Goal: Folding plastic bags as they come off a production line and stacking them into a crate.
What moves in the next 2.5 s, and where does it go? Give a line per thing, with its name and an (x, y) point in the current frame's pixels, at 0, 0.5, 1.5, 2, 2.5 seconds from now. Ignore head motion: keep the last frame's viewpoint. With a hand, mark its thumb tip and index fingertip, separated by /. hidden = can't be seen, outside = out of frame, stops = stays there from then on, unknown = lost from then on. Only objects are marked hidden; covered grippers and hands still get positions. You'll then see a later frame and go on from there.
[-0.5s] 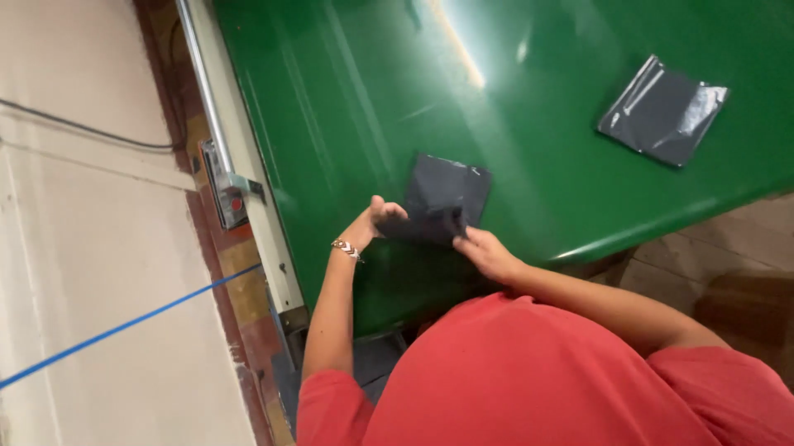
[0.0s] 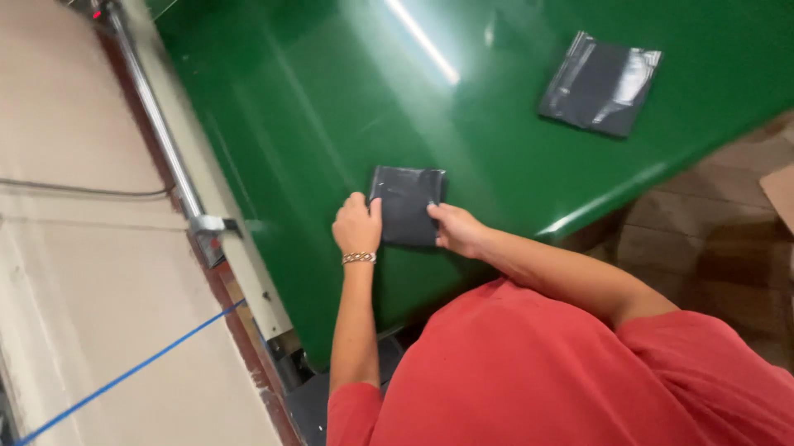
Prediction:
folded black plastic bag: (407, 206) (518, 147) (634, 84) outside outside
folded black plastic bag: (600, 85) (600, 85) (626, 111) outside outside
left hand: (377, 200)/(363, 206) (481, 148)/(467, 143) (613, 76)/(601, 67) (687, 152)/(697, 133) (784, 243)/(789, 229)
right hand: (423, 206)/(421, 207) (537, 158)/(559, 122) (634, 96)/(699, 10) outside outside

